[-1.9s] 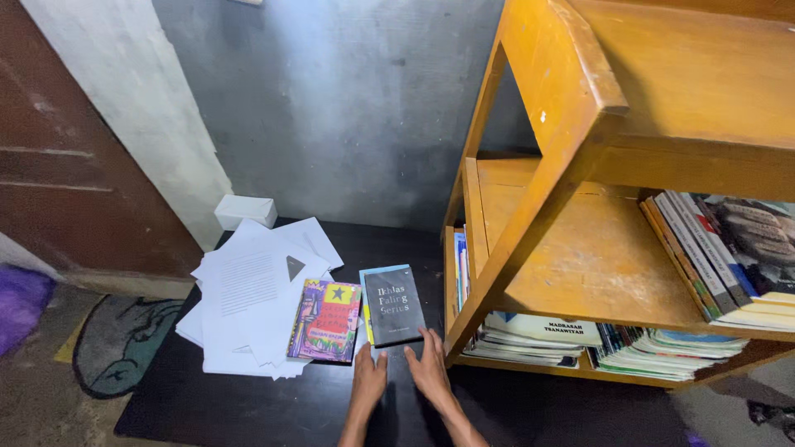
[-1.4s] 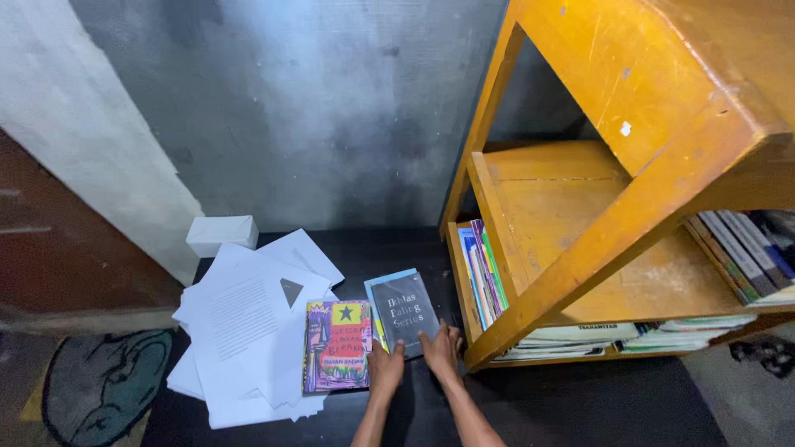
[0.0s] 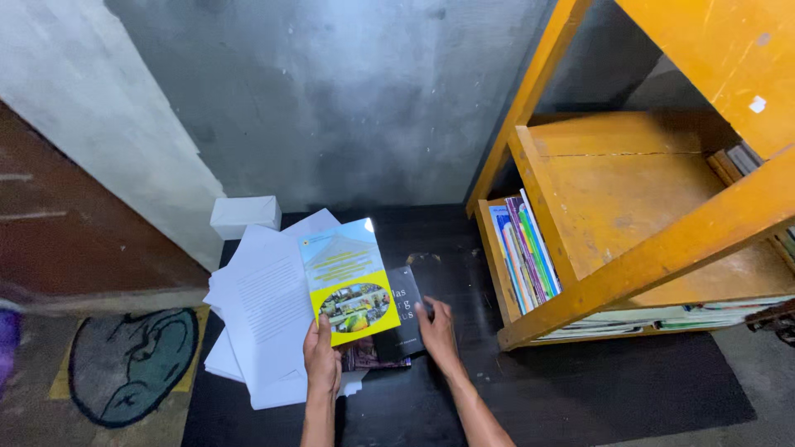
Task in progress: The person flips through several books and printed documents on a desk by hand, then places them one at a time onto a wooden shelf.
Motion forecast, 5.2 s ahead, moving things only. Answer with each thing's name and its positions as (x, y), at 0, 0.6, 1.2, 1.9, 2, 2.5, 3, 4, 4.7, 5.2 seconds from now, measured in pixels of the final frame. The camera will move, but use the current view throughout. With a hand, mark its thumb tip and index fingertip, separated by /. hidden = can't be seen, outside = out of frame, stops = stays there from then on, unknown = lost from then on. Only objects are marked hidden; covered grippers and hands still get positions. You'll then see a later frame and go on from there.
yellow and light blue book: (348, 281) (384, 308) (399, 327) (391, 303) (387, 299) (401, 263) (400, 298) (415, 304) (430, 304) (431, 306)
black book titled Ikhlas Paling Serius: (397, 315) (391, 307) (381, 295) stops
left hand: (322, 318)/(336, 309) (375, 319)/(379, 309) (392, 334)/(395, 322) (383, 314)/(384, 301) (372, 312)/(376, 297) (385, 295)/(380, 280) (382, 312)/(395, 307) (398, 304)/(410, 314) (408, 310)/(418, 312) (400, 311)/(410, 313)
right hand: (416, 304)/(426, 294) (412, 319)/(432, 292) (403, 307)/(413, 280) (411, 289)/(422, 261) (441, 287)/(443, 280) (407, 307)/(408, 281) (380, 319)/(394, 278) (435, 282)/(422, 280) (429, 291)/(399, 282) (435, 294)/(401, 284)

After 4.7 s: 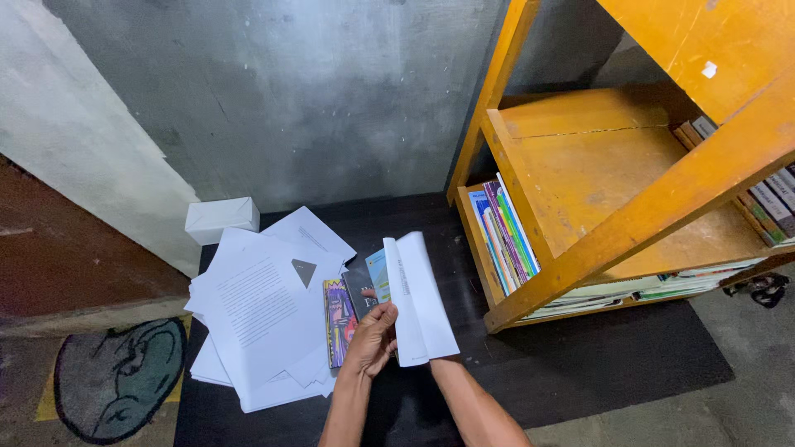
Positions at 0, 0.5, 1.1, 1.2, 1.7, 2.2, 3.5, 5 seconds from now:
left hand: (391, 306)/(402, 307) (384, 307)/(394, 309) (382, 310)/(383, 319) (380, 311)/(383, 321) (380, 310)/(386, 318) (382, 310)/(384, 321) (394, 306)/(403, 308) (387, 309)/(380, 297)
right hand: (411, 285)/(382, 279) (417, 288)/(383, 281) (416, 288)/(382, 281) (417, 288)/(381, 281) (414, 290)/(379, 287) (416, 290)/(378, 289) (420, 283)/(382, 280) (430, 279)/(393, 282)

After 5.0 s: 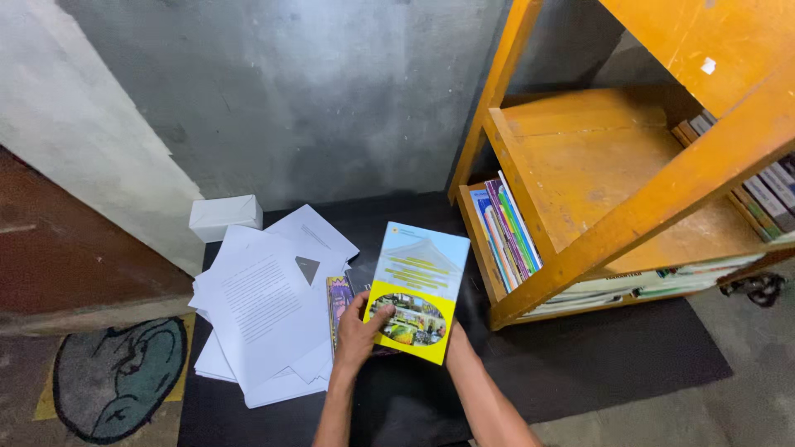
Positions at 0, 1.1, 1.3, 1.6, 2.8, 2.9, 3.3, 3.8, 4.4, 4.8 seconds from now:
yellow and light blue book: (415, 291) (435, 284) (446, 289) (453, 299) (528, 322) (532, 322) (608, 328) (685, 324) (754, 314) (782, 295)
left hand: (391, 307)/(384, 295) (426, 323)/(411, 295) (436, 345)/(421, 317) (441, 359)/(430, 334) (529, 398)/(509, 367) (531, 397)/(513, 367) (597, 397)/(579, 370) (679, 393)/(666, 371) (745, 379)/(727, 353) (784, 357)/(763, 334)
right hand: (434, 278)/(397, 280) (468, 314)/(454, 300) (483, 321)/(469, 312) (496, 334)/(477, 329) (576, 361)/(548, 351) (579, 362)/(552, 352) (662, 372)/(626, 350) (730, 365)/(694, 349) outside/(757, 340) outside/(783, 321)

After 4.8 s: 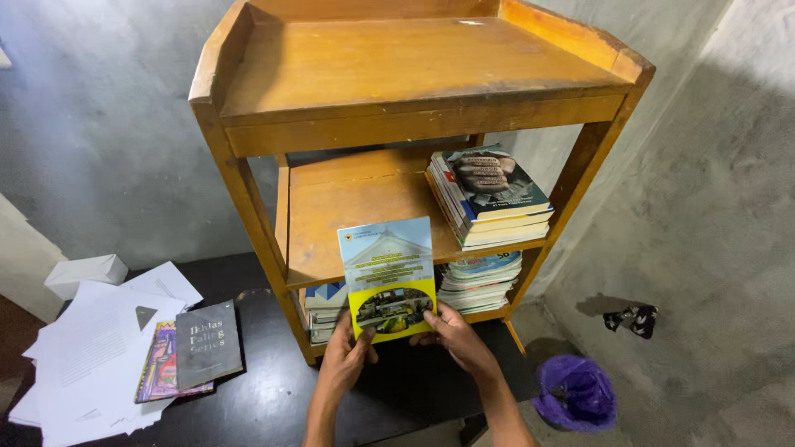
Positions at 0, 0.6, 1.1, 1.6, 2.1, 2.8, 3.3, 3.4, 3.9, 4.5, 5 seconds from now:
yellow and light blue book: (389, 279) (428, 257) (467, 238) (497, 220) (497, 193) (490, 185) stops
left hand: (374, 328)/(372, 312) (425, 297)/(422, 285) (483, 273)/(472, 252) (525, 260)/(484, 206) (515, 225)/(492, 197) (511, 209)/(499, 193) (511, 200)/(501, 186) stops
right hand: (427, 313)/(415, 305) (476, 284)/(460, 279) (531, 262)/(515, 252) (578, 228)/(567, 210) (566, 214)/(566, 194) (559, 204)/(568, 183) (557, 196)/(559, 180) stops

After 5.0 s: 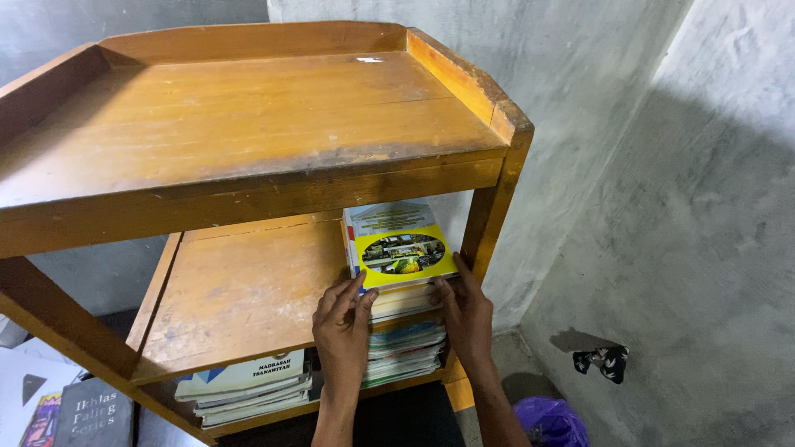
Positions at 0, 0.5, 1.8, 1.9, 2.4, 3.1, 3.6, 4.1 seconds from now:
left hand: (375, 297)/(366, 274) (315, 350)/(316, 336) outside outside outside outside outside (10, 444)/(24, 427)
right hand: (438, 283)/(455, 255) (438, 329)/(438, 311) outside/(198, 446) outside outside outside (68, 438)/(97, 417) (74, 432)/(91, 427)

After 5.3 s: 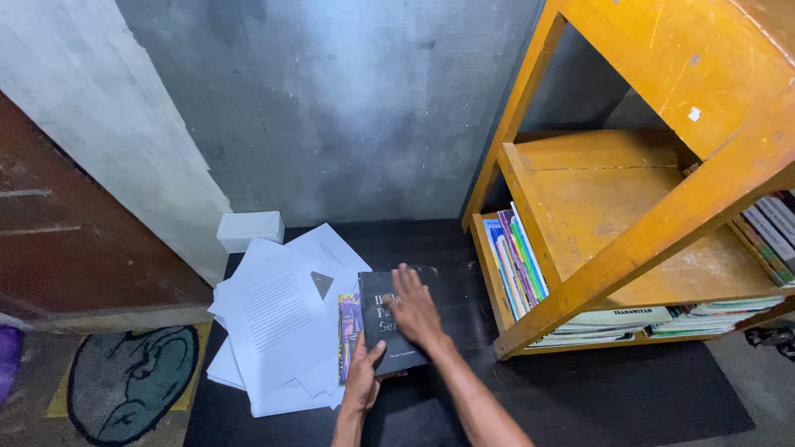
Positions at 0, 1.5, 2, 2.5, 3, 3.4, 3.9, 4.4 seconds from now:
black book titled Ikhlas Paling Serius: (394, 320) (374, 296) (387, 312) (402, 310) (407, 328) (412, 333) (404, 329) (398, 316)
left hand: (383, 345)/(377, 320) (351, 311)/(356, 302) (360, 311)/(360, 291) (400, 308)/(400, 297) (402, 288)/(398, 281) (392, 288)/(398, 287) (385, 281)/(385, 277) (378, 281)/(374, 279)
right hand: (385, 297)/(399, 271) (351, 325)/(358, 286) (359, 285)/(361, 261) (412, 282)/(400, 280) (417, 290)/(403, 290) (399, 320)/(386, 320) (402, 307)/(389, 312) (406, 278)/(416, 262)

